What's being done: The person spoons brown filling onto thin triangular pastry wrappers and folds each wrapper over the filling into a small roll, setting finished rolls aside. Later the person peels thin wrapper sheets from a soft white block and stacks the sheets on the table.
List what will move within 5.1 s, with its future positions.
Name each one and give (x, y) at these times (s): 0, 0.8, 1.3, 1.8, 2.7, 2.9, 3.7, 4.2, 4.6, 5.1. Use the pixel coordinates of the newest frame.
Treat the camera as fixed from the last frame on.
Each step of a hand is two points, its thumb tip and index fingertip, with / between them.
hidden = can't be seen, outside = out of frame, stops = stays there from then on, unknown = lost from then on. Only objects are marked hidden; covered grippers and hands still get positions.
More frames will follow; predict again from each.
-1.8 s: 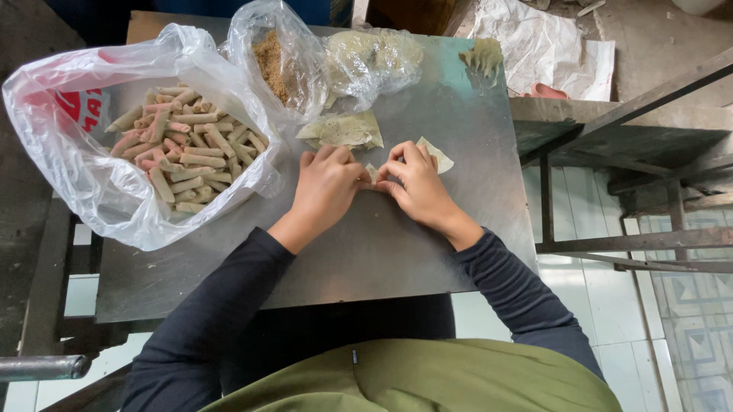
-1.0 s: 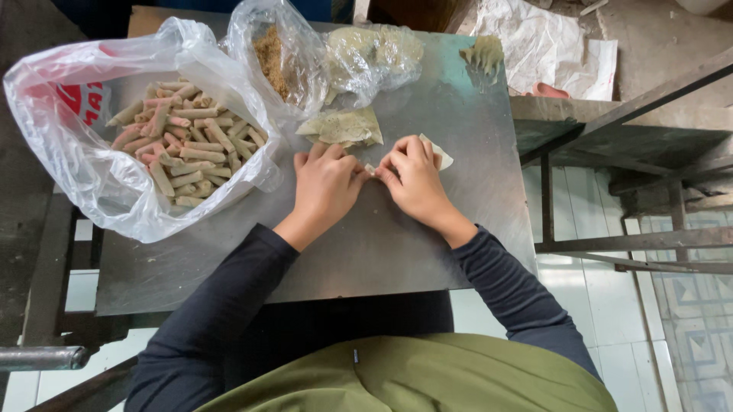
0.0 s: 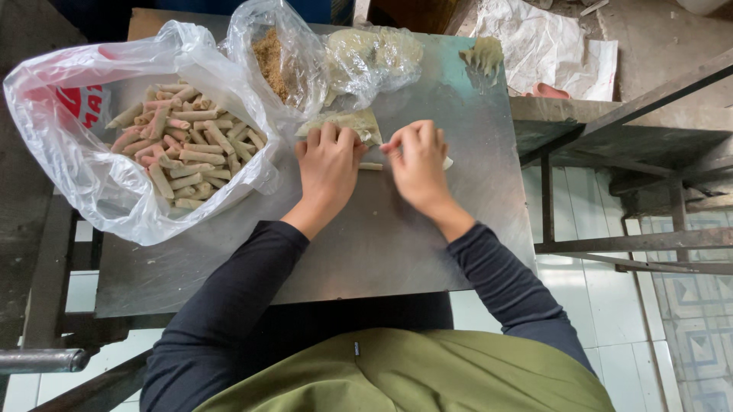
triangular pastry wrapper for a roll: (447, 162) (447, 162) hidden hidden (387, 171) (389, 172) (383, 178) (384, 178) stops
small metal spoon: hidden hidden hidden hidden (367, 98) (405, 141) (407, 177) (413, 186) hidden hidden
left hand: (364, 150)/(355, 147) (166, 143)/(154, 126) (250, 153)/(251, 116) (355, 206)/(354, 201) (368, 181)/(356, 168) (366, 171)/(358, 165) (356, 178)/(355, 171) (361, 180)/(360, 169) (365, 177)/(367, 167) (374, 182)/(373, 178)
right hand: (386, 148)/(395, 145) (344, 119)/(347, 116) (280, 110)/(280, 91) (296, 55)/(290, 54) (404, 113)/(395, 104) (443, 160)/(435, 150) (441, 182)/(431, 174) (461, 201)/(439, 193) (390, 100)/(388, 94) (397, 148)/(402, 136)

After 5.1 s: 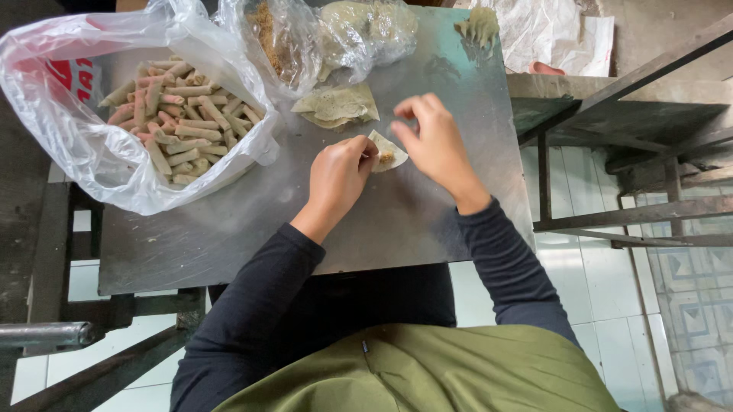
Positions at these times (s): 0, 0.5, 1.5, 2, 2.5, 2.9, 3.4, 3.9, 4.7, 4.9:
triangular pastry wrapper for a roll: (387, 153) (382, 151) (377, 149) (377, 140) (377, 161) (374, 164) (374, 162) (369, 151) hidden hidden
left hand: (371, 158)/(370, 154) (374, 166)/(373, 164) (368, 149)/(366, 145) (374, 150)/(364, 146) (371, 165)/(366, 165) (360, 170)/(368, 163) (366, 162)/(359, 161) (343, 135)/(352, 126) (165, 89)/(158, 71) (142, 86)/(120, 65)
right hand: (394, 122)/(399, 110) (400, 152)/(405, 149) (382, 147)/(388, 139) (378, 146)/(391, 140) (382, 164)/(388, 160) (383, 168)/(385, 164) (382, 156)/(386, 152) (378, 144)/(383, 135) (343, 76)/(349, 63) (366, 31)/(372, 12)

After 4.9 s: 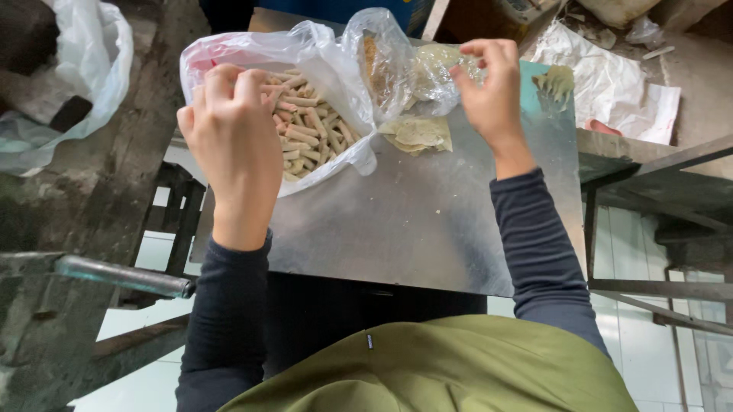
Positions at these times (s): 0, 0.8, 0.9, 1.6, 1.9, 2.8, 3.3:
clear bag of brown filling: (377, 63) (364, 47) (364, 46) (376, 58) (381, 74) stops
loose pile of greenish wrappers: (418, 133) (398, 131) (394, 133) (447, 143) (436, 147) (41, 37) (55, 54)
left hand: (271, 90)/(261, 72) (366, 86)/(368, 82) (365, 82)/(367, 80) (393, 119)/(399, 109) (412, 174)/(413, 162) (357, 235)/(335, 200) (366, 222)/(369, 200)
right hand: (455, 72)/(464, 56) (410, 114)/(390, 86) (398, 113)/(380, 87) (444, 132)/(443, 119) (450, 159)/(439, 145) (35, 45)/(55, 44) (330, 6)/outside

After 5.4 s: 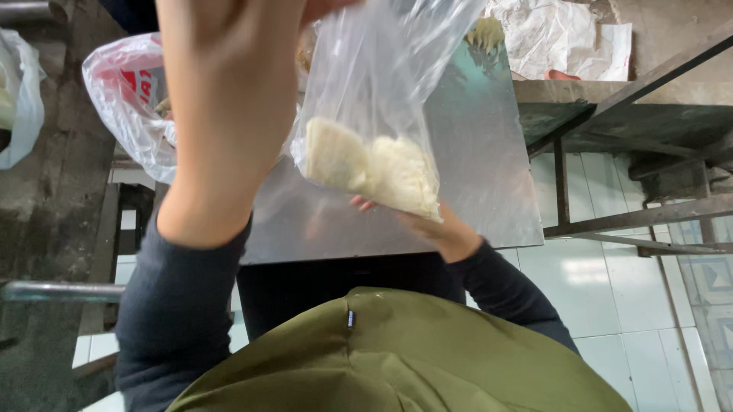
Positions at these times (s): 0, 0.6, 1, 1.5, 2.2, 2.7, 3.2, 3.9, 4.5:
clear bag of wrapper blocks: (369, 143) (400, 255) (447, 218) (452, 220) (460, 207) (462, 201) (448, 211) (457, 198) (201, 349)
soft white block of wrappers: hidden hidden hidden hidden hidden (437, 157) (471, 211) (722, 322) (348, 217)
right hand: (367, 192)/(352, 176) (389, 229)/(384, 191) (505, 212)/(483, 188) (474, 345)/(452, 332) (429, 188)/(425, 164) (451, 161)/(445, 153) (504, 206)/(470, 188) (702, 335)/(705, 327) (357, 233)/(345, 192)

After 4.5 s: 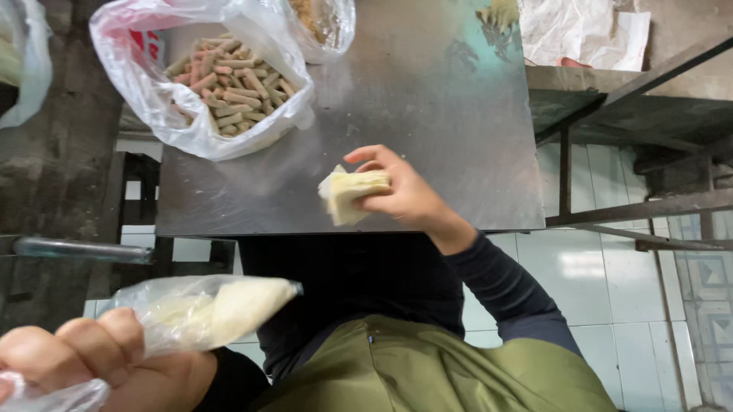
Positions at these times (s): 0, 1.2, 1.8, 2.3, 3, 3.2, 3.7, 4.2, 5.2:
clear bag of wrapper blocks: (206, 311) (243, 191) (368, 32) (394, 34) (410, 35) (414, 30) outside (385, 17) (385, 17)
soft white block of wrappers: (353, 192) (407, 189) outside outside (517, 84) (512, 84) (526, 97) (486, 117) (395, 80)
left hand: (42, 381)/(51, 358) (119, 257)/(139, 239) (334, 50)/outside unknown
right hand: (360, 209)/(350, 167) (407, 169)/(389, 159) outside outside (522, 86)/(533, 73) (521, 86)/(531, 71) (534, 99)/(545, 84) (485, 107)/(495, 90) (421, 90)/(420, 69)

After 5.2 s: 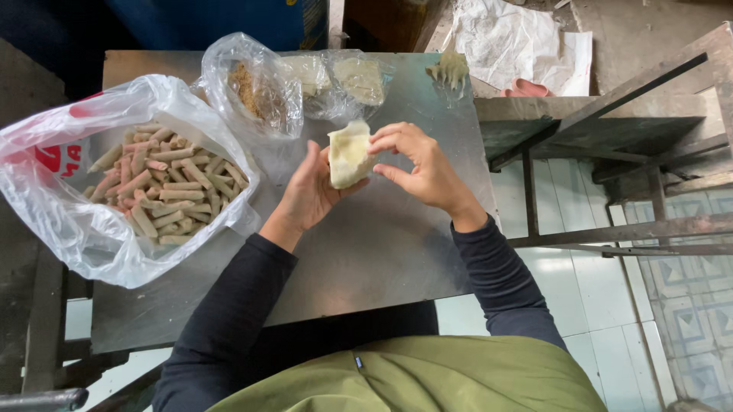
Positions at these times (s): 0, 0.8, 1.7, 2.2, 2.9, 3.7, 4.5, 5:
soft white block of wrappers: (349, 156) (357, 168) (360, 172) (360, 178) stops
thin triangular wrapper sheet: hidden (464, 100) (409, 119) stops
thin triangular wrapper sheet: hidden hidden hidden (366, 184) (370, 182) (431, 106) (413, 126) (412, 126)
left hand: (321, 147)/(356, 138) (353, 181)/(363, 153) (334, 160)/(365, 157) (324, 150)/(374, 164) (361, 184)/(376, 170) (354, 172)/(368, 173) stops
right hand: (376, 168)/(372, 149) (465, 105)/(465, 97) (405, 133)/(403, 115) (377, 186)/(366, 177) (378, 182)/(372, 180) (436, 114)/(434, 110) (420, 138)/(412, 130) (420, 140)/(411, 132)

